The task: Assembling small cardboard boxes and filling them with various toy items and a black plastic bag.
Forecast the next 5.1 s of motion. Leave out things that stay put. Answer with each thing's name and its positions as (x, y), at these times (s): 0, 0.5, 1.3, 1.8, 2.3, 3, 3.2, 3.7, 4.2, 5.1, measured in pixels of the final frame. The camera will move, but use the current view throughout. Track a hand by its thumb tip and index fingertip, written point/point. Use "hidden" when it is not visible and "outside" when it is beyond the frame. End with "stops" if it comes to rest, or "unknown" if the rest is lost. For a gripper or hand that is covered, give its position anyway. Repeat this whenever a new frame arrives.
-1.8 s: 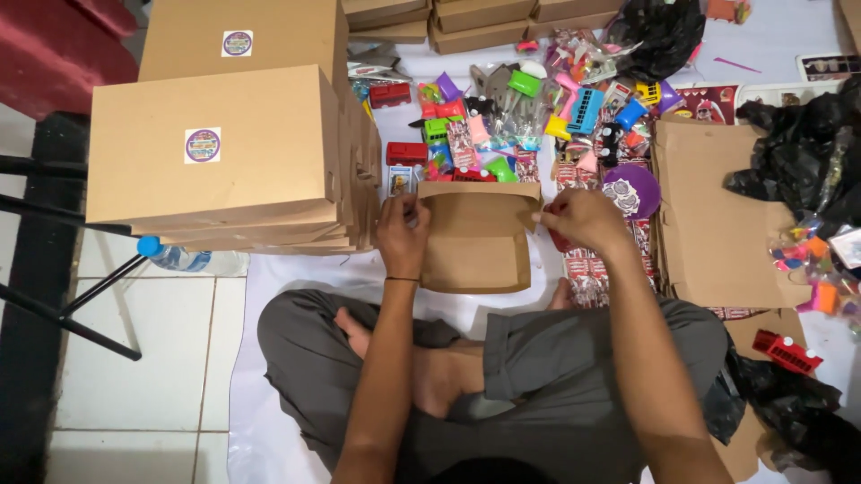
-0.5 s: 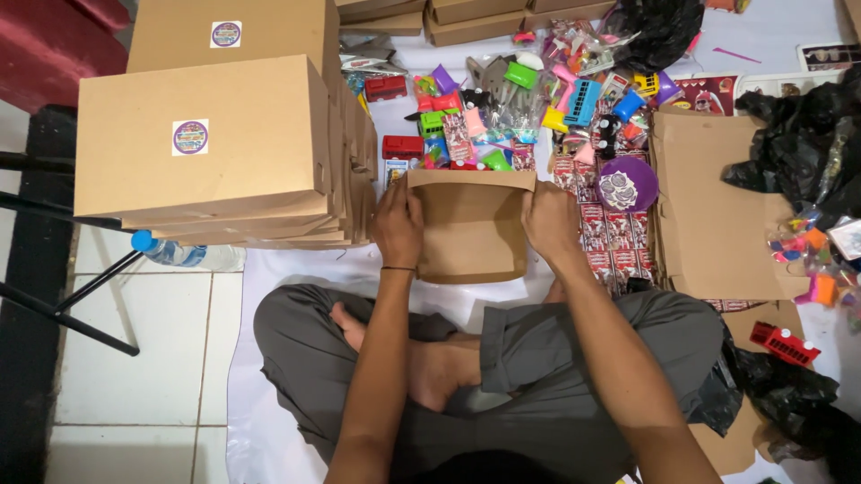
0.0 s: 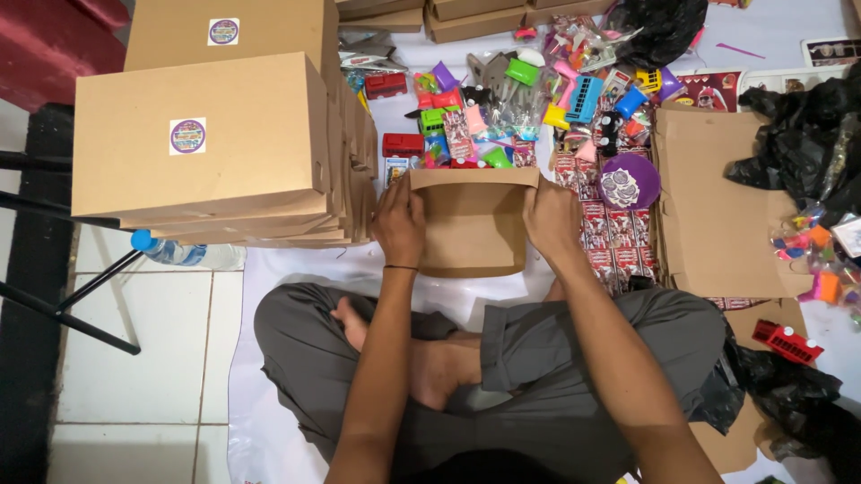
left hand: (410, 193)/(408, 170) (410, 192)/(407, 167) (414, 186)/(411, 178) (415, 187)/(412, 182) (415, 193)/(409, 194) (410, 190)/(408, 180) (411, 193)/(408, 191) (410, 190)/(406, 192) (408, 187)/(406, 192) (417, 239)/(404, 242)
right hand: (533, 191)/(534, 193) (530, 192)/(534, 185) (533, 181)/(535, 171) (532, 181)/(533, 173) (531, 183)/(530, 179) (526, 187)/(530, 184) (529, 187)/(531, 185) (527, 187)/(531, 185) (525, 188)/(531, 185) (728, 291)/(735, 289)

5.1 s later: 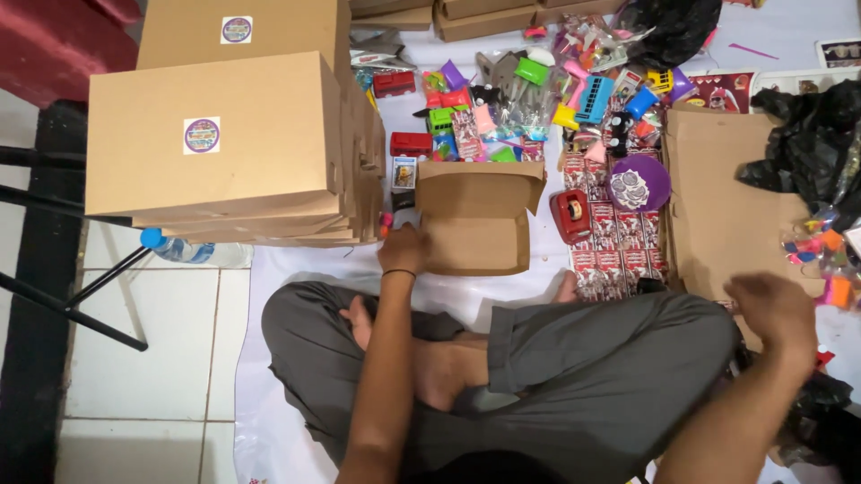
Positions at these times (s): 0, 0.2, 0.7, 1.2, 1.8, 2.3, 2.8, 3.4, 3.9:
small open cardboard box: (475, 219) (477, 221) (473, 219) (474, 218) (473, 216) (481, 188) stops
black plastic bag: (814, 410) (814, 410) (814, 410) (824, 414) (784, 314) (700, 252) (553, 240) (470, 208) (463, 214)
crumpled black plastic bag: hidden hidden hidden hidden hidden hidden hidden (754, 273) (720, 294)
left hand: (422, 235)/(409, 238) (424, 238)/(415, 238) (426, 241)/(414, 241) (428, 241)/(414, 241) (425, 237)/(412, 239) (469, 241)/(454, 241) (491, 232)/(492, 227) (412, 209)/(409, 188) (416, 213)/(420, 201)
right hand: (733, 291)/(741, 289) (724, 350)/(725, 334) (723, 353)/(727, 353) (730, 352)/(784, 346) (857, 322)/outside (772, 223)/(772, 210) (597, 230)/(607, 209) outside/(849, 291) (756, 373)/(762, 376)

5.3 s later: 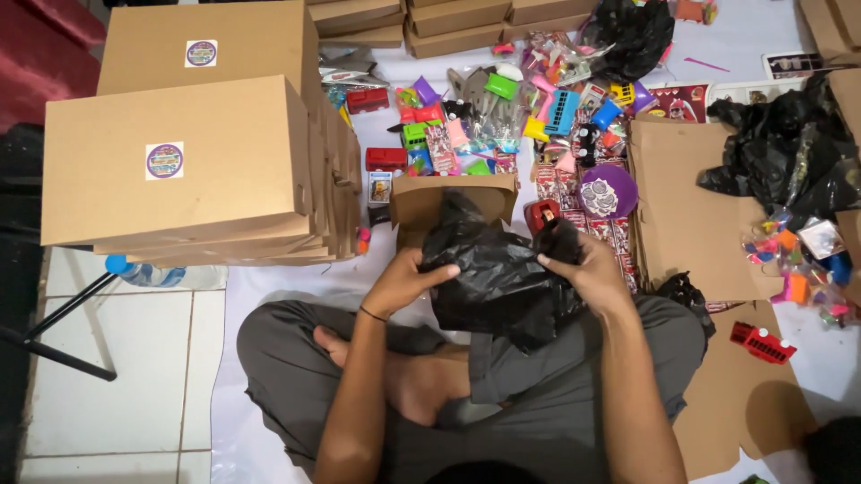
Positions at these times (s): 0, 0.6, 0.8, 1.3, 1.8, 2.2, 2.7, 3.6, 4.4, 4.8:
black plastic bag: (500, 276) (468, 282) (466, 283) (469, 270) (470, 272) (469, 278) (467, 276) (468, 300) stops
toy airplane in clear packet: (494, 120) (494, 120) (494, 120) (494, 120) (505, 115) (524, 122) (522, 117) (543, 159) (488, 221) (489, 208)
left hand: (457, 271)/(450, 275) (428, 265)/(421, 261) (425, 264)/(416, 262) (428, 257)/(418, 262) (432, 264)/(416, 267) (431, 267)/(415, 270) (431, 264)/(416, 268) (388, 206)/(433, 204) (450, 244)/(448, 233) (460, 252)/(464, 252)
right hand: (539, 262)/(547, 243) (615, 157)/(613, 152) (584, 149)/(577, 141) (514, 140)/(520, 126) (539, 131)/(539, 123) (565, 113)/(563, 127) (543, 122)/(544, 120) (597, 163)/(608, 155) (513, 236)/(514, 221) (531, 204)/(532, 201)

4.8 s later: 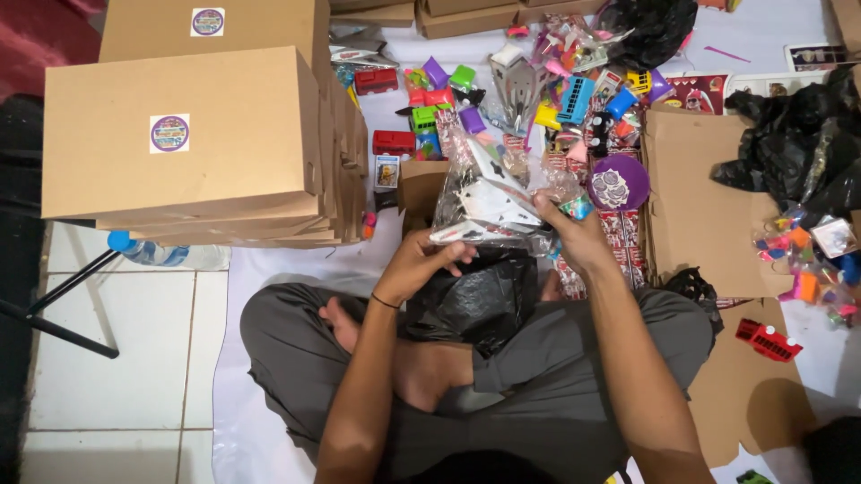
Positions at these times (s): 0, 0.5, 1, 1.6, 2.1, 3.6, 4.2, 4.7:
toy airplane in clear packet: (495, 202) (500, 205) (501, 207) (488, 244) (487, 252) (484, 234) (488, 230) (481, 220)
left hand: (464, 246)/(468, 246) (456, 242)/(462, 239) (461, 248)/(466, 246) (431, 214)/(446, 226) (436, 216)/(444, 231) (440, 237)/(444, 214) (444, 242)/(446, 213) (439, 233)/(435, 205)
right hand: (539, 199)/(540, 195) (534, 203)/(535, 202) (533, 205)/(532, 205) (518, 267)/(513, 239) (518, 268)/(508, 242) (510, 259)/(508, 256) (523, 252)/(519, 249) (537, 224)/(528, 189)

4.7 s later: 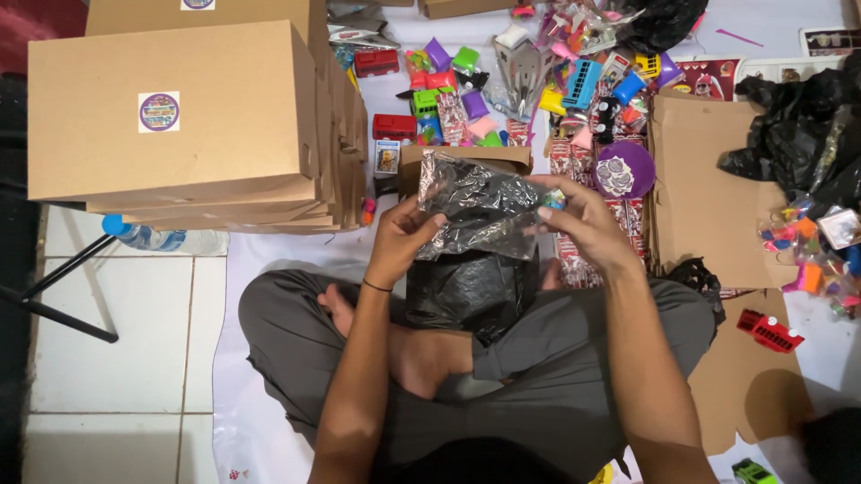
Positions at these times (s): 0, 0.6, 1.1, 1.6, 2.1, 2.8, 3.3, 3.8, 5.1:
black plastic bag: (471, 289) (471, 289) (471, 289) (471, 289) (471, 289) (471, 289) (482, 278) (480, 280) (438, 250)
toy airplane in clear packet: (482, 208) (481, 203) (479, 206) (489, 210) (483, 199) (505, 221) (564, 168) (556, 174) (537, 236)
left hand: (439, 222)/(435, 193) (448, 215)/(436, 190) (426, 208)/(436, 214) (419, 194)/(437, 200) (441, 209)/(440, 207) (435, 203)/(457, 213) (465, 211)/(444, 206) (466, 221)/(443, 215) (434, 212)/(427, 190)
right hand: (539, 214)/(531, 178) (520, 215)/(526, 184) (532, 203)/(529, 184) (554, 187)/(546, 191) (541, 188)/(529, 205) (526, 249)/(533, 237) (576, 192)/(587, 169) (565, 195)/(571, 173) (546, 244)/(537, 217)

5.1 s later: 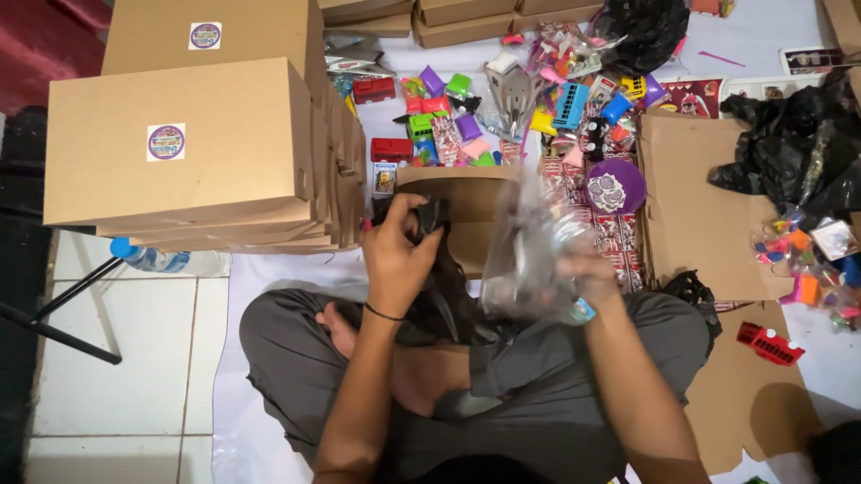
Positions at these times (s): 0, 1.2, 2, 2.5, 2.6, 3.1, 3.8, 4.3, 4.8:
black plastic bag: (433, 269) (422, 245) (412, 240) (421, 206) (435, 207) (490, 215) (470, 224) (472, 209) (498, 208)
toy airplane in clear packet: (534, 253) (505, 255) (486, 282) (492, 247) (502, 245) (529, 233) (516, 240) (483, 227) hidden
left hand: (433, 232)/(424, 211) (427, 229)/(429, 240) (435, 253)/(433, 212) (409, 241)/(416, 249) (441, 274)/(437, 265) (527, 328)/(534, 310) (422, 237)/(402, 215) (409, 242)/(404, 242) (473, 269)/(418, 243)
right hand: (543, 261)/(533, 235) (517, 255)/(468, 187) (488, 273)/(452, 221) (500, 230)/(493, 203) (504, 234)/(505, 191) (500, 237)/(502, 210) (487, 266)/(492, 221) (495, 241)/(513, 194) (508, 249)/(521, 215)

